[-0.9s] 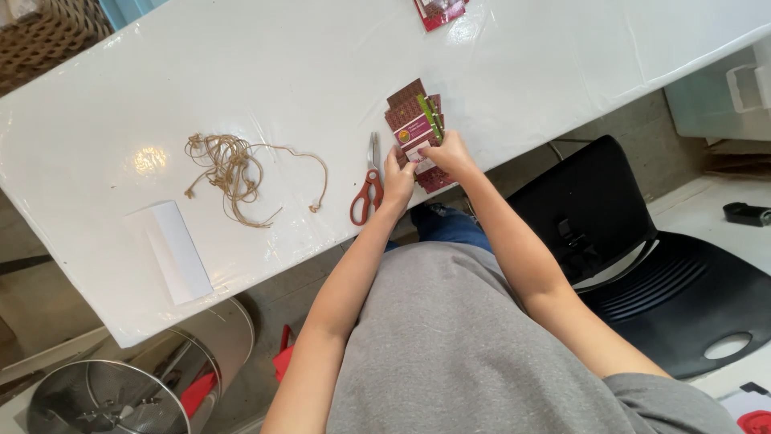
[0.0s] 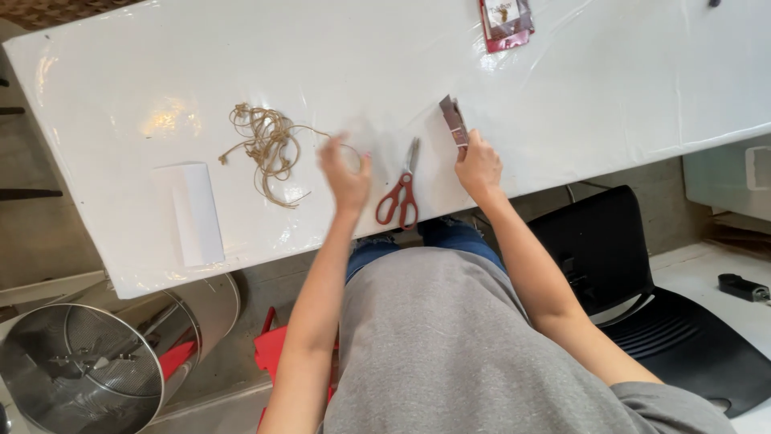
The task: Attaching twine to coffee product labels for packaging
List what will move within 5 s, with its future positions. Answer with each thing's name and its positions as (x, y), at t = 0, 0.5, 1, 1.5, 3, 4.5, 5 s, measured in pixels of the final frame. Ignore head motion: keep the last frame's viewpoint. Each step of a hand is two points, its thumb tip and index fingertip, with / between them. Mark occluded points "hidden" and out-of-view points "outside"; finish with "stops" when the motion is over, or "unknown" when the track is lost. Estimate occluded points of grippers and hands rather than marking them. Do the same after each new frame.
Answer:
stack of maroon labels with purple band: (454, 125) (443, 110) (387, 91) (381, 15) (377, 10) stops
bundle of brown twine: (269, 145) (278, 155) (317, 149) (310, 29) (318, 25) stops
folded white paper: (194, 215) (194, 215) (194, 215) (194, 215) (217, 204) (336, 165) (333, 156)
red-handled scissors: (404, 187) (404, 187) (404, 187) (404, 187) (404, 187) (407, 183) (400, 161)
left hand: (364, 155)/(346, 133) (327, 138)/(257, 121) (316, 158)/(315, 144) (303, 33)/(302, 10) (237, 220)/(205, 214) (369, 200)/(352, 177) (367, 188)/(351, 168)
right hand: (463, 150)/(469, 146) (436, 117)/(440, 106) (387, 99)/(396, 78) (387, 20)/outside (256, 224)/(255, 204) (391, 191)/(406, 165) (390, 147)/(385, 122)

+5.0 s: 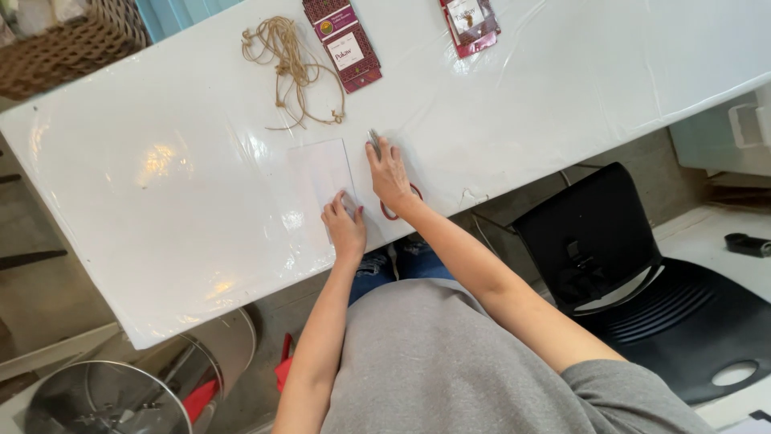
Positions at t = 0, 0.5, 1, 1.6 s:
black pen: hidden hidden outside (487, 110)
left hand: (361, 209)/(342, 192) (396, 167)/(393, 164) (438, 143)/(437, 149) (431, 168)/(429, 176)
right hand: (377, 166)/(368, 143) (505, 94)/(508, 81) outside (494, 127)/(489, 108)

